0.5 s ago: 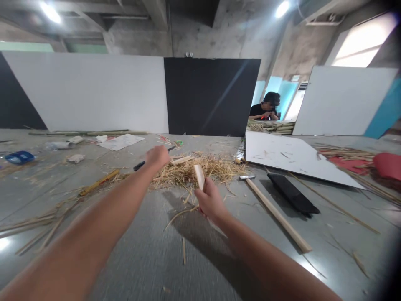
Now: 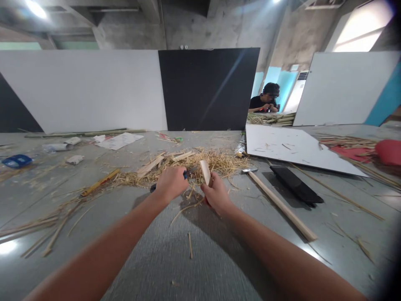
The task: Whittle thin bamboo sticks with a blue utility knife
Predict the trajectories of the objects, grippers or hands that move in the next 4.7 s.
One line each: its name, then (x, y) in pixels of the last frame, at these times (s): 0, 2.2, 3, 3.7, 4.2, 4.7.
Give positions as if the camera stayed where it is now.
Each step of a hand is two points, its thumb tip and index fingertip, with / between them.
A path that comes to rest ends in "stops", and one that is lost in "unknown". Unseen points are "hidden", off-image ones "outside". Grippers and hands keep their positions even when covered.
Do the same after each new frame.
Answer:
blue utility knife: (170, 181) (164, 165) (175, 187) (170, 178) (167, 178) (173, 185)
short flat bamboo piece: (206, 174) hidden (204, 183) stops
left hand: (182, 179)/(183, 179) (177, 162)/(175, 161) (187, 185)/(188, 186) (186, 180)/(186, 181) (178, 178)/(179, 179) (178, 189)/(182, 181)

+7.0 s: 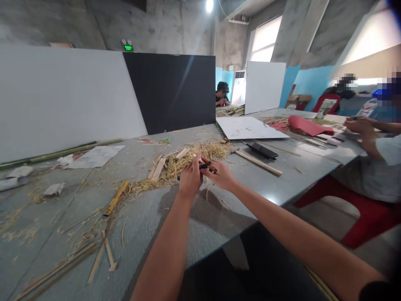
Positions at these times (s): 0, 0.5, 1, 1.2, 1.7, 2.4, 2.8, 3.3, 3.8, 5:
blue utility knife: (198, 169) (195, 167) (198, 167) (201, 163) (226, 158) (217, 157) (215, 172) (216, 170) (216, 171) (217, 164)
short flat bamboo piece: (206, 162) (205, 158) (205, 151) (203, 147) (216, 156) (212, 169) (201, 169) (203, 171) (201, 170) (205, 170)
left hand: (200, 170)/(201, 156) (197, 167)/(192, 160) (205, 161)/(192, 161) (208, 161)/(195, 158) (207, 163)/(207, 163) (212, 166)/(209, 167) (200, 164)/(201, 167) (202, 166)/(199, 164) (200, 165)/(196, 164) (206, 165)/(203, 163)
right hand: (203, 170)/(200, 165) (203, 164)/(204, 151) (202, 181)/(198, 162) (204, 177)/(202, 159) (221, 149)/(220, 150) (211, 159)/(211, 161) (213, 176)/(210, 173) (213, 174)/(211, 171) (213, 175)/(212, 173) (213, 166)/(215, 166)

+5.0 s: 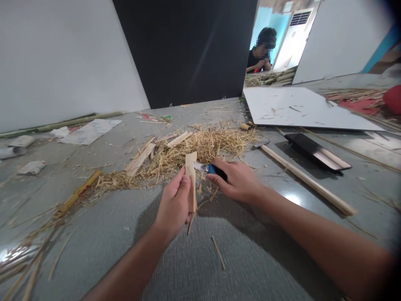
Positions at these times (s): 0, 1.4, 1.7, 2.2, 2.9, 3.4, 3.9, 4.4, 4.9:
blue utility knife: (217, 171) (218, 178) (220, 169) (221, 172) (215, 195) (209, 195) (206, 199) (209, 196) (210, 190)
short flat bamboo piece: (191, 181) (184, 186) (190, 190) (192, 193) (186, 164) (190, 165) (194, 168) stops
left hand: (192, 176)/(194, 167) (185, 172)/(189, 168) (194, 178)/(192, 169) (200, 180)/(197, 167) (191, 177)/(195, 181) (191, 180)/(191, 175) (189, 175)/(198, 175) (193, 176)/(198, 175) (193, 178)/(197, 175)
right hand: (207, 176)/(214, 172) (215, 182)/(207, 173) (215, 174)/(211, 166) (213, 176)/(208, 161) (203, 199)/(207, 193) (199, 204)/(202, 194) (198, 208)/(199, 197) (200, 205)/(203, 193) (201, 198)/(203, 185)

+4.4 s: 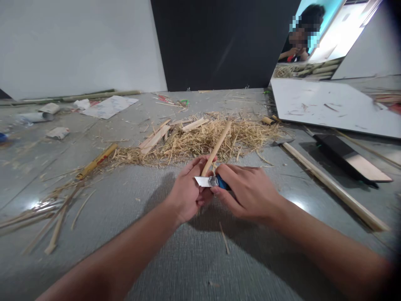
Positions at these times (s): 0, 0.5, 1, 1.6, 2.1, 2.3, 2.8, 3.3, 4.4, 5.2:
blue utility knife: (222, 183) (224, 177) (221, 175) (221, 173) (222, 181) (223, 182) (223, 182) (228, 176) (224, 182) (225, 178)
short flat bamboo piece: (216, 150) (213, 151) (207, 152) (205, 147) (206, 153) (207, 155) (211, 158) (213, 157) (212, 155) (210, 154)
left hand: (209, 161)/(214, 160) (208, 162)/(212, 160) (204, 163)/(208, 158) (202, 161)/(206, 155) (206, 161)/(210, 165) (200, 157)/(214, 163) (203, 159)/(216, 153) (204, 162)/(218, 154) (203, 159)/(216, 155) (203, 158)/(217, 149)
right hand: (213, 190)/(216, 179) (214, 183)/(217, 171) (212, 179)/(219, 173) (210, 177)/(219, 174) (213, 185)/(219, 182) (213, 187)/(217, 182) (212, 188)/(218, 184) (216, 180)/(224, 175) (213, 186)/(219, 182) (215, 181)/(222, 176)

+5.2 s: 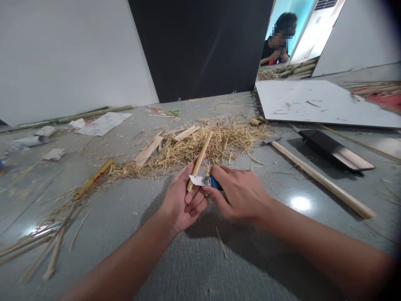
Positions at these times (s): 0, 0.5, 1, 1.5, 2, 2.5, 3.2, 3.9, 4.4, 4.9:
blue utility knife: (216, 182) (221, 172) (214, 189) (213, 190) (215, 186) (229, 164) (211, 188) (217, 177) (229, 161) (214, 185)
left hand: (193, 166)/(205, 156) (193, 166)/(203, 161) (195, 168)/(204, 158) (193, 165)/(206, 160) (195, 166)/(206, 161) (194, 167)/(203, 163) (196, 170)/(203, 160) (196, 170)/(205, 164) (196, 170)/(203, 167) (193, 168)/(201, 163)
right hand: (206, 187)/(214, 181) (214, 174)/(223, 171) (203, 195)/(211, 188) (203, 197)/(210, 190) (206, 190)/(215, 183) (220, 161)/(231, 160) (202, 192)/(210, 188) (210, 176)/(219, 167) (219, 165)/(225, 163) (205, 189)/(212, 184)

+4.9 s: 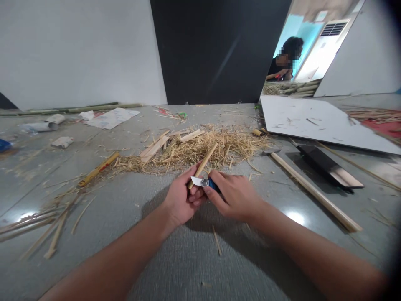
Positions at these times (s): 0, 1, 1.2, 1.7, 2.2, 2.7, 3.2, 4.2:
blue utility knife: (214, 186) (260, 140) (253, 148) (215, 183) (223, 171) (230, 165) (215, 189) (219, 182)
right hand: (206, 189)/(212, 185) (248, 140)/(250, 150) (246, 145)/(249, 151) (206, 187)/(211, 183) (219, 169)/(223, 168) (222, 165)/(226, 166) (206, 194)/(210, 190) (210, 185)/(216, 180)

